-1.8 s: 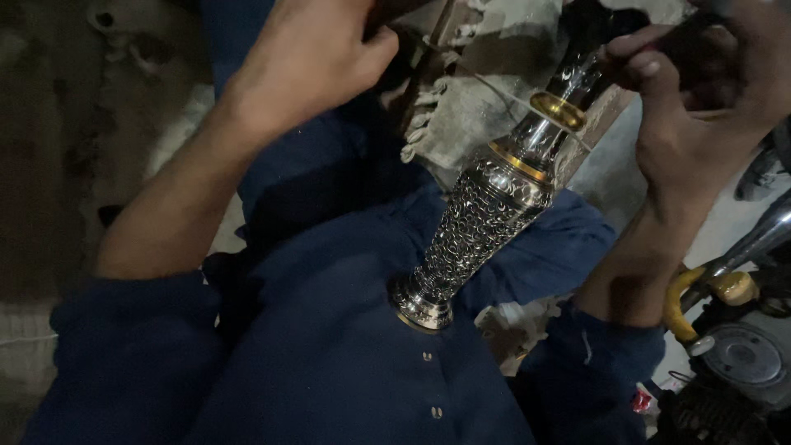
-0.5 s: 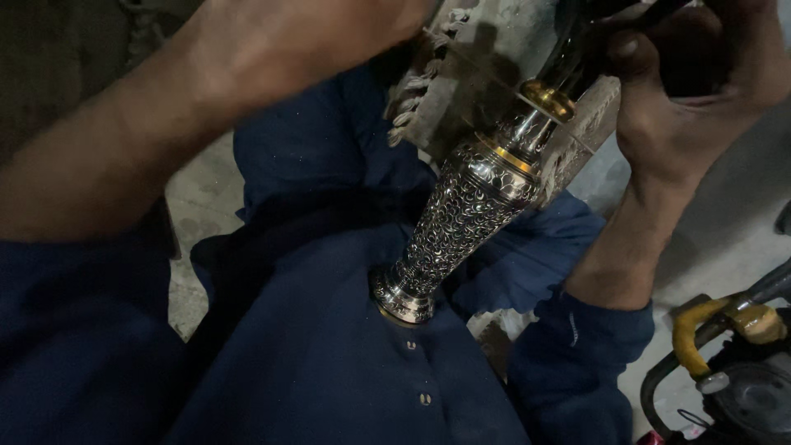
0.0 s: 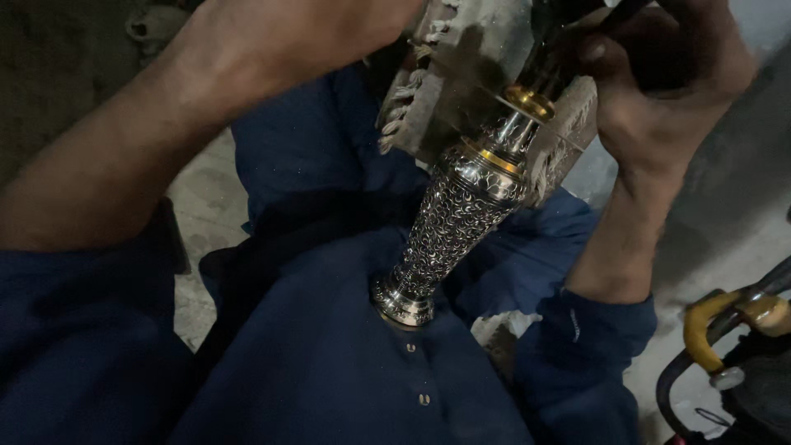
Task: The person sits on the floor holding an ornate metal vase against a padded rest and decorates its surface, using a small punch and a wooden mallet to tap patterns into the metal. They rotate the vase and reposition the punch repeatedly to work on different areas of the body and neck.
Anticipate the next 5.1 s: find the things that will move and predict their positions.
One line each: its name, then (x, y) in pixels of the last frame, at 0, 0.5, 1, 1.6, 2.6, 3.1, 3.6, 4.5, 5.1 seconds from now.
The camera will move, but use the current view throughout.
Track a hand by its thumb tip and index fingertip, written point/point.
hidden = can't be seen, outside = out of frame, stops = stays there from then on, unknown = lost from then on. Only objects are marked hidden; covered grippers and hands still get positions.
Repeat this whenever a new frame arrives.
small metal punch: (618, 17) (602, 21) (594, 14) (592, 49) (611, 32) (622, 31) (611, 38) (625, 27) (628, 37)
right hand: (601, 41)/outside (589, 40)/outside (602, 33)/outside (578, 80)/(604, 66) (591, 50)/(637, 30) (594, 56)/(665, 18) (591, 55)/(665, 10) (607, 41)/(656, 4) (625, 64)/(676, 26)

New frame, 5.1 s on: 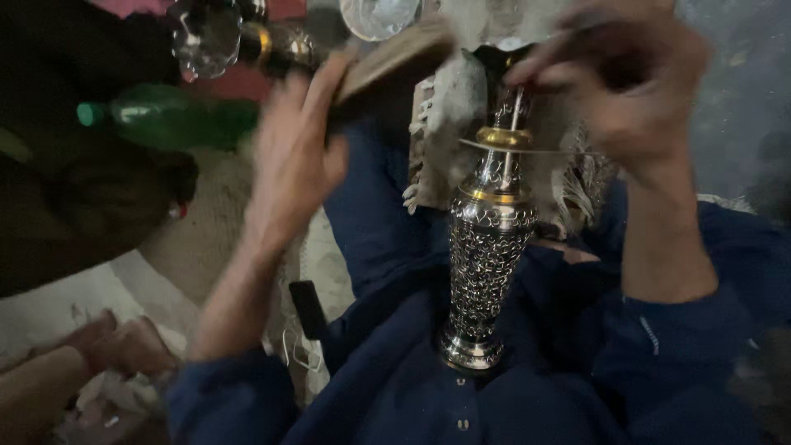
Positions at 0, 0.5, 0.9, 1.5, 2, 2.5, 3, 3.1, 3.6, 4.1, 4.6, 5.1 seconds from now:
engraved metal vase with gold bands: (491, 219) (491, 219) (497, 223) (473, 220) (507, 219) stops
small metal punch: (554, 54) (651, 111) (625, 125) (500, 77) (450, 44) (455, 42) (475, 30) (470, 25) (479, 25) (479, 33) (483, 31) (472, 32)
flat wooden mallet stick: (365, 87) (405, 232) (392, 232) (365, 234) (377, 218) (275, 102) (257, 74) (260, 77) (304, 62) (303, 65) stops
left hand: (328, 140)/(338, 67) (397, 235)/(391, 207) (588, 37)/outside (504, 32)/outside (413, 252)/(406, 213) (353, 145)/(332, 77) (333, 90)/(334, 60) (337, 92)/(334, 65) (343, 84)/(347, 83) (348, 78)/(349, 91) (360, 70)/(349, 96) (350, 88)/(347, 85)
right hand: (572, 72)/(589, 27) (627, 118)/(675, 81) (610, 128)/(642, 112) (501, 91)/(501, 45) (460, 62)/(437, 20) (466, 66)/(452, 19) (474, 64)/outside (477, 61)/(473, 3) (486, 54)/(478, 9) (482, 64)/(477, 10) (482, 64)/(486, 9) (495, 59)/(470, 10)

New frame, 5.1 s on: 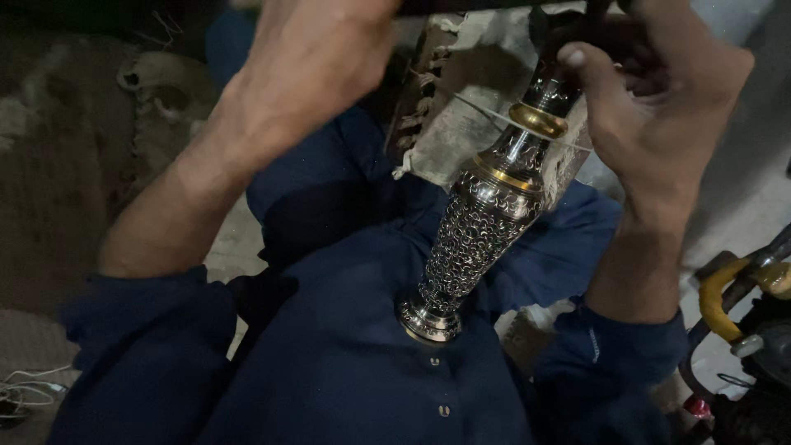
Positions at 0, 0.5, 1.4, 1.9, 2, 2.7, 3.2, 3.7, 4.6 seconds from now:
small metal punch: (588, 25) (641, 50) (636, 59) (637, 58) (636, 60) (633, 66) (633, 66) (634, 64) (670, 82)
flat wooden mallet stick: (433, 5) (390, 54) hidden hidden hidden hidden hidden hidden (605, 75)
left hand: (380, 19)/(380, 15) (370, 67)/outside (469, 54)/(455, 44) (445, 30)/(432, 48) (438, 26)/(421, 48) (450, 17)/(426, 35) outside/(396, 23) (432, 17)/(408, 33) (436, 54)/outside
right hand: (589, 61)/(613, 6) (624, 63)/(666, 20) (615, 64)/(665, 32) (604, 78)/(659, 32) (605, 78)/(655, 32) (610, 80)/(663, 41) (620, 73)/(672, 46) (632, 72)/(653, 58) (635, 94)/(708, 67)

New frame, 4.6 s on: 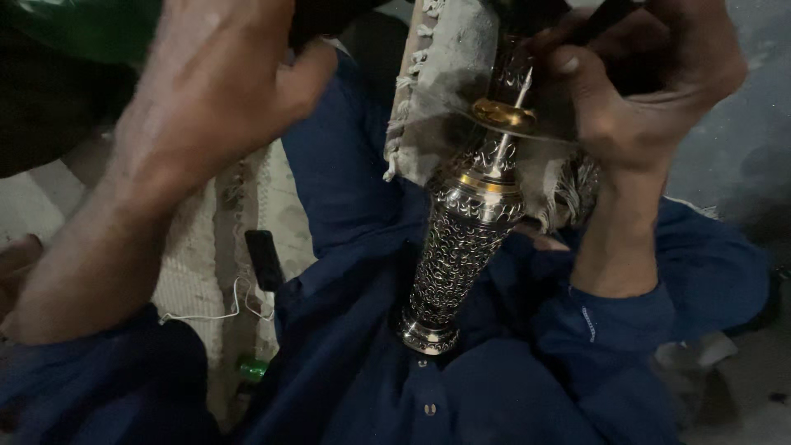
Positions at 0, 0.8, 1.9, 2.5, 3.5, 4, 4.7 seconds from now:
engraved metal vase with gold bands: (475, 205) (475, 205) (475, 205) (475, 205) (475, 205) (475, 205) (455, 210)
small metal punch: (593, 25) (584, 29) (586, 31) (570, 16) (627, 69) (537, 71) (674, 264)
flat wooden mallet stick: (324, 17) hidden hidden outside (377, 205) (351, 213) (351, 213)
left hand: (310, 41)/outside (323, 19)/(320, 18) outside (297, 13)/outside (365, 245)/(376, 189) (343, 72)/(336, 34) outside
right hand: (568, 51)/outside (566, 45)/outside (573, 42)/outside (566, 30)/outside (607, 82)/(613, 83) (481, 81)/(528, 86) (683, 243)/(682, 243)

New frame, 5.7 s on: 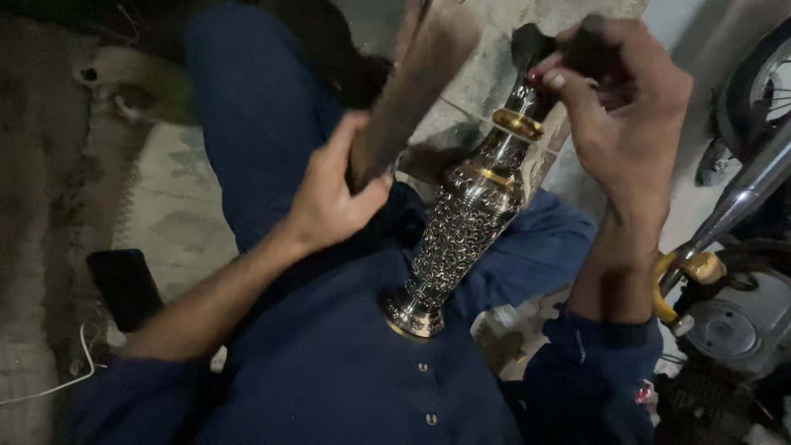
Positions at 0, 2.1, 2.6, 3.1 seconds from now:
small metal punch: (566, 52) (581, 38) (594, 26) (593, 23)
flat wooden mallet stick: (405, 99) hidden hidden (389, 21)
right hand: (564, 75)/(577, 48) (581, 75)/(605, 20) (577, 67)/(604, 4) (579, 62)/(600, 13)

